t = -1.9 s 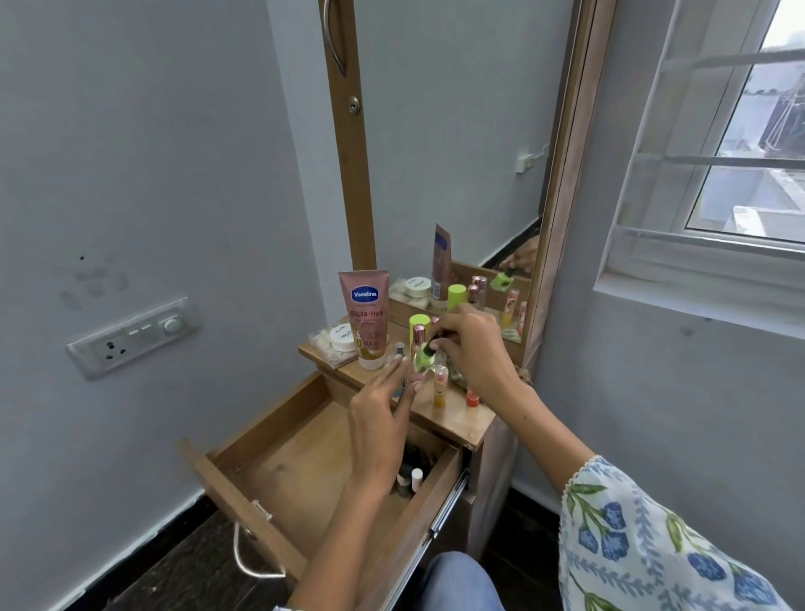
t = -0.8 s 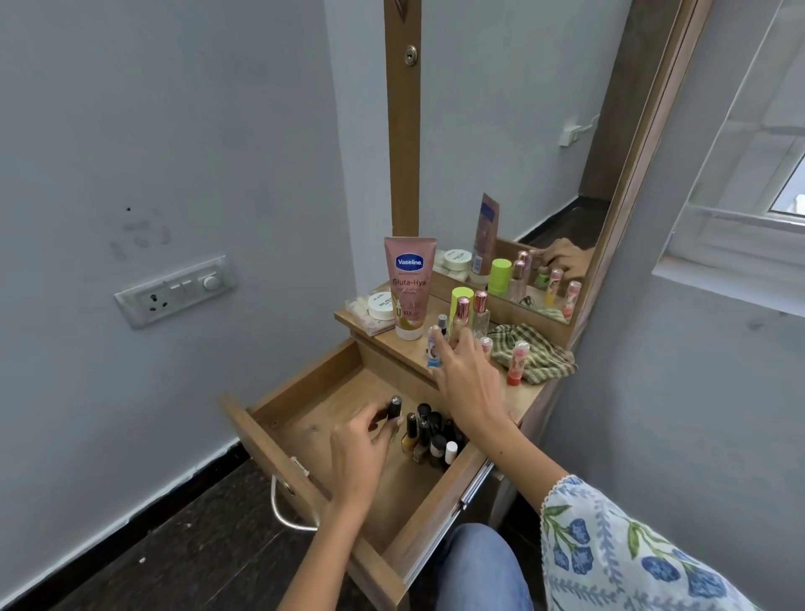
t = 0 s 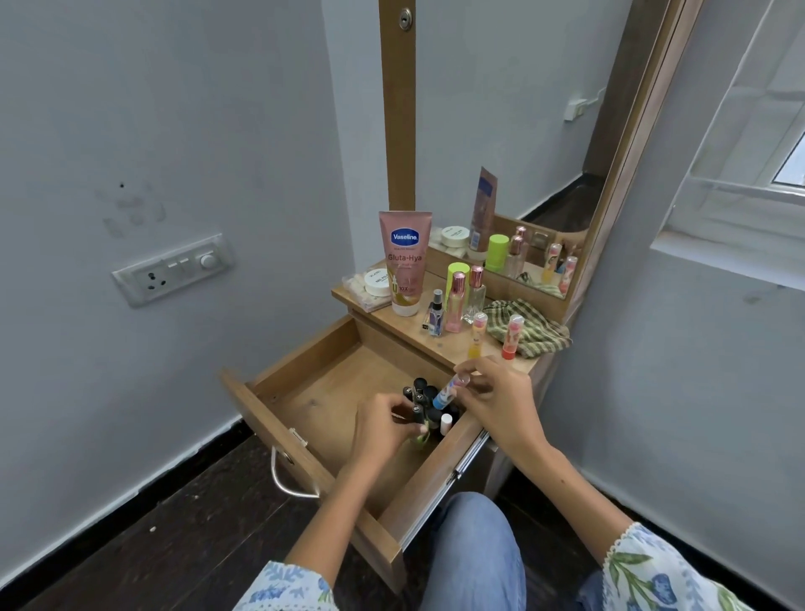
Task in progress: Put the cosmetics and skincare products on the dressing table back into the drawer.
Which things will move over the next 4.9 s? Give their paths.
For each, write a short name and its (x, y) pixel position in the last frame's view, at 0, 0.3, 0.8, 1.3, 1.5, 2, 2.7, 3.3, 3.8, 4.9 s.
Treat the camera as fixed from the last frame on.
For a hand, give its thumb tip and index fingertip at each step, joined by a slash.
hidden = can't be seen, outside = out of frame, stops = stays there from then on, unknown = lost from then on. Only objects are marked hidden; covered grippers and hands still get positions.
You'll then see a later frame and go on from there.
blue lip balm with lilac cap: (448, 392) (453, 394) (433, 394) (410, 437) (416, 446) (424, 453) hidden hidden (424, 454) (424, 454)
yellow lip balm with pink cap: (477, 335) (477, 335) (477, 335) (477, 335) (477, 335) (477, 335) (465, 339) (454, 342) (387, 402) (390, 423)
red-orange lip balm with pink cap: (512, 338) (512, 338) (512, 338) (512, 338) (512, 338) (512, 338) (519, 336) (516, 334) (435, 367) hidden
left hand: (428, 432)/(421, 418) (437, 446)/(433, 431) (428, 411)/(426, 390) (418, 449)/(417, 434) (422, 455)/(425, 441) (420, 458)/(431, 445) (480, 343)/(478, 303) (460, 349)/(458, 336) (395, 405)/(394, 397) (392, 418)/(390, 407)
right hand: (456, 389)/(454, 374) (460, 392)/(456, 376) (433, 395)/(432, 378) (454, 413)/(441, 399) (463, 416)/(449, 405) (462, 417)/(446, 406) (519, 344)/(519, 324) (509, 344)/(514, 315) (445, 361)/(442, 352) (417, 426)/(409, 427)

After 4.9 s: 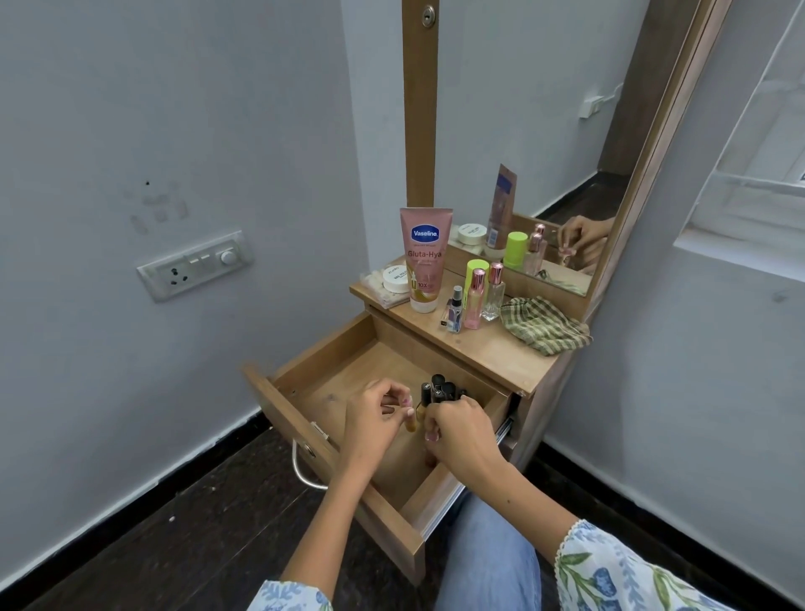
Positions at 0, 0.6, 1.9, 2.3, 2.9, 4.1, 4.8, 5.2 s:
yellow lip balm with pink cap: (410, 417) (418, 428) (422, 439) stops
small dark spray bottle with clear cap: (454, 310) (454, 310) (454, 310) (456, 308) (402, 352) (399, 417) (411, 426) (411, 430)
small glass vial with black cap: hidden hidden hidden hidden (452, 308) (454, 360) (458, 387) (442, 395)
left hand: (411, 412)/(410, 402) (422, 426)/(423, 411) (412, 379)/(417, 356) (440, 341)/(428, 314) (418, 359)/(406, 337) (406, 426)/(403, 414) (408, 433)/(414, 422) (409, 411)/(416, 385)
right hand: (436, 421)/(429, 422) (447, 415)/(448, 397) (464, 356)/(466, 323) (456, 314)/(461, 295) (427, 339)/(435, 318) (446, 373)/(452, 362) (455, 393)/(459, 369) (436, 399)/(444, 380)

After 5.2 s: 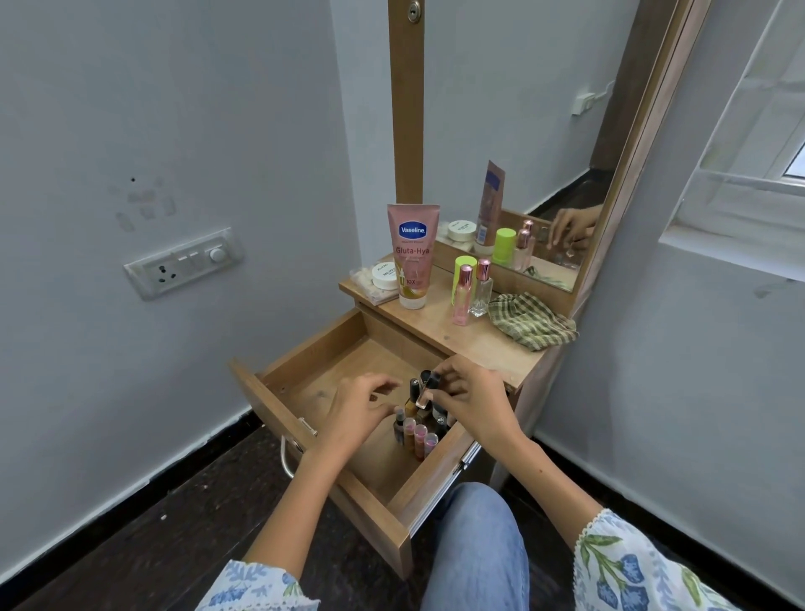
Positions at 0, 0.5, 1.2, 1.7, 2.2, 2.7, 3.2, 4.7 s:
small glass vial with black cap: (429, 391) (399, 377) (381, 396) (388, 416) (389, 418) (392, 422) hidden hidden
pink perfume bottle with metallic pink cap: (463, 296) (463, 296) (463, 296) (463, 296) (463, 296) (463, 296) (473, 296) (459, 329)
left hand: (398, 407)/(404, 381) (410, 383)/(405, 373) (389, 406)/(390, 386) (391, 427)/(394, 416) (388, 421)/(395, 400) (414, 359)/(411, 341) (451, 338)/(435, 310) (448, 334)/(433, 307)
right hand: (424, 395)/(432, 377) (404, 380)/(407, 378) (434, 387)/(430, 387) (433, 388)/(428, 390) (436, 390)/(432, 391) (468, 313)/(470, 283) (464, 300)/(477, 277) (480, 305)/(484, 279)

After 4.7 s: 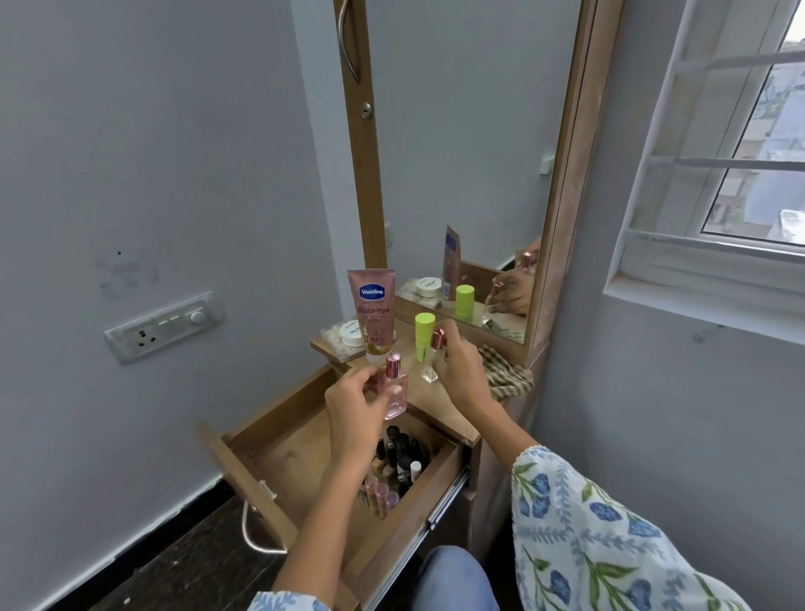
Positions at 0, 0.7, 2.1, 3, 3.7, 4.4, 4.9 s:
pink perfume bottle with metallic pink cap: (394, 387) (317, 461) (355, 507) stops
clear perfume bottle with metallic pink cap: (434, 355) (351, 500) (375, 516) stops
lime green cylindrical stick: (424, 335) (424, 335) (424, 335) (424, 335) (419, 339) (328, 423) (317, 469)
left hand: (401, 389)/(387, 364) (324, 472)/(322, 437) (344, 509)/(361, 491) (336, 485)/(359, 464) (377, 424)/(375, 396) (349, 429)/(336, 404) (325, 490)/(325, 451)
right hand: (437, 359)/(439, 334) (355, 495)/(360, 469) (405, 468)/(403, 469) (407, 458)/(404, 460) (423, 351)/(424, 331) (331, 425)/(336, 407) (383, 426)/(382, 423)

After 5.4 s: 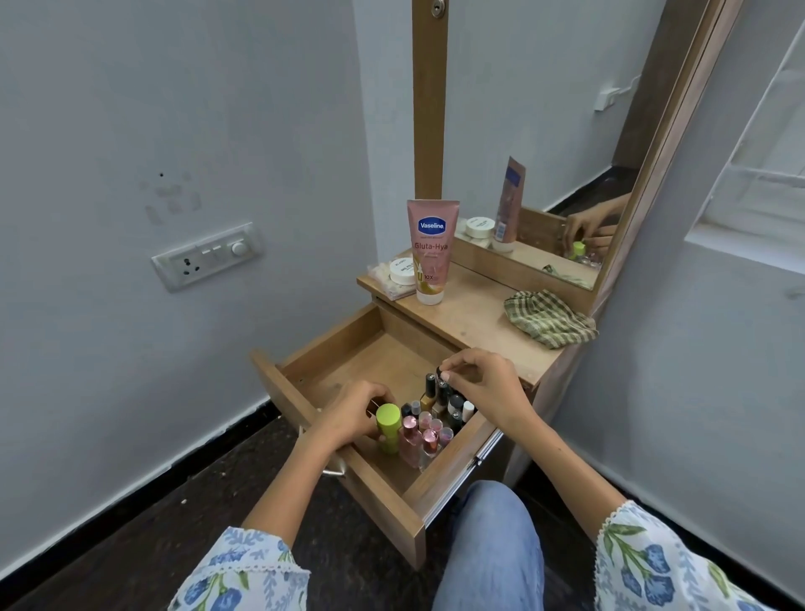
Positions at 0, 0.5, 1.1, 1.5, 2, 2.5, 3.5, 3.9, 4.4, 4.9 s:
pink Vaseline lotion tube: (431, 251) (431, 251) (431, 251) (431, 251) (414, 272) (376, 326) (385, 394) (381, 387) stops
left hand: (385, 439)/(397, 412) (388, 431)/(397, 404) (388, 423)/(395, 394) (402, 362)/(394, 336) (398, 338)/(366, 291) (367, 374)/(358, 336) (378, 398)/(376, 387) (394, 333)/(383, 309) (419, 288)/(406, 268) (421, 288)/(415, 264)
right hand: (444, 374)/(441, 371) (439, 380)/(436, 380) (436, 367)/(432, 361) (436, 261)/(440, 217) (434, 239)/(433, 232) (409, 299)/(409, 296) (423, 347)/(421, 342) (429, 348)/(424, 338) (438, 327)/(432, 318) (444, 330)/(437, 322)

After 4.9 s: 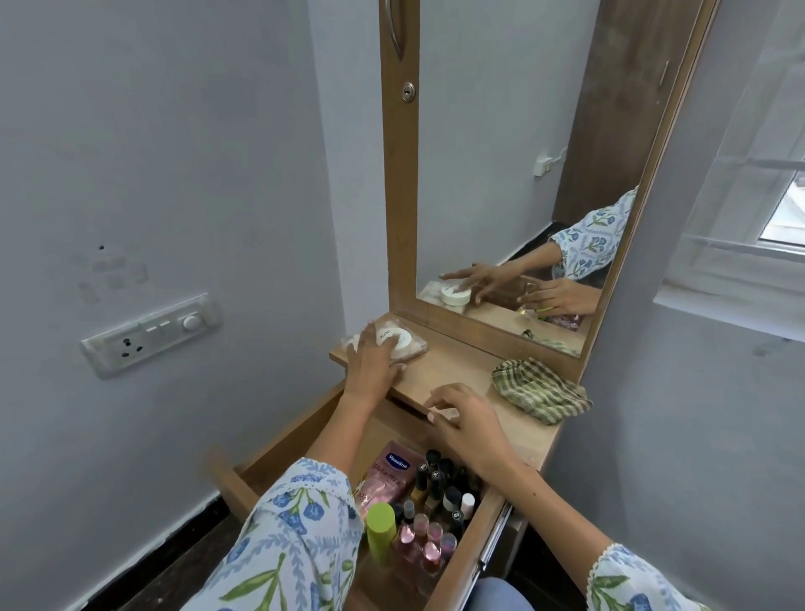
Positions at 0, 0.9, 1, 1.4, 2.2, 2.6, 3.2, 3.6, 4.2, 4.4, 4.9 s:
small round white cream jar: (394, 339) (316, 472) (316, 471) (318, 478) (309, 502) (305, 504) (304, 506) (304, 506) (304, 506) (304, 506) hidden
clear flat box of press-on nails: (398, 348) (398, 348) (398, 348) (398, 348) (378, 361) (351, 372) (327, 440) (329, 442) (349, 447) stops
left hand: (402, 363)/(393, 336) (325, 491)/(318, 450) (326, 493)/(317, 453) (326, 501)/(318, 460) (319, 497)/(318, 475) (320, 493)/(304, 483) (296, 458)/(303, 440) (303, 472)/(321, 454) (332, 488)/(326, 476) (344, 521)/(352, 488) (352, 530)/(372, 490)
right hand: (434, 413)/(425, 404) (377, 403)/(383, 360) (370, 404)/(380, 355) (362, 393)/(372, 354) (379, 380)/(376, 362) (371, 377)/(376, 363) (358, 435)/(354, 427) (353, 460)/(348, 443) (398, 446)/(382, 446) (422, 448)/(405, 443) (426, 450)/(407, 440)

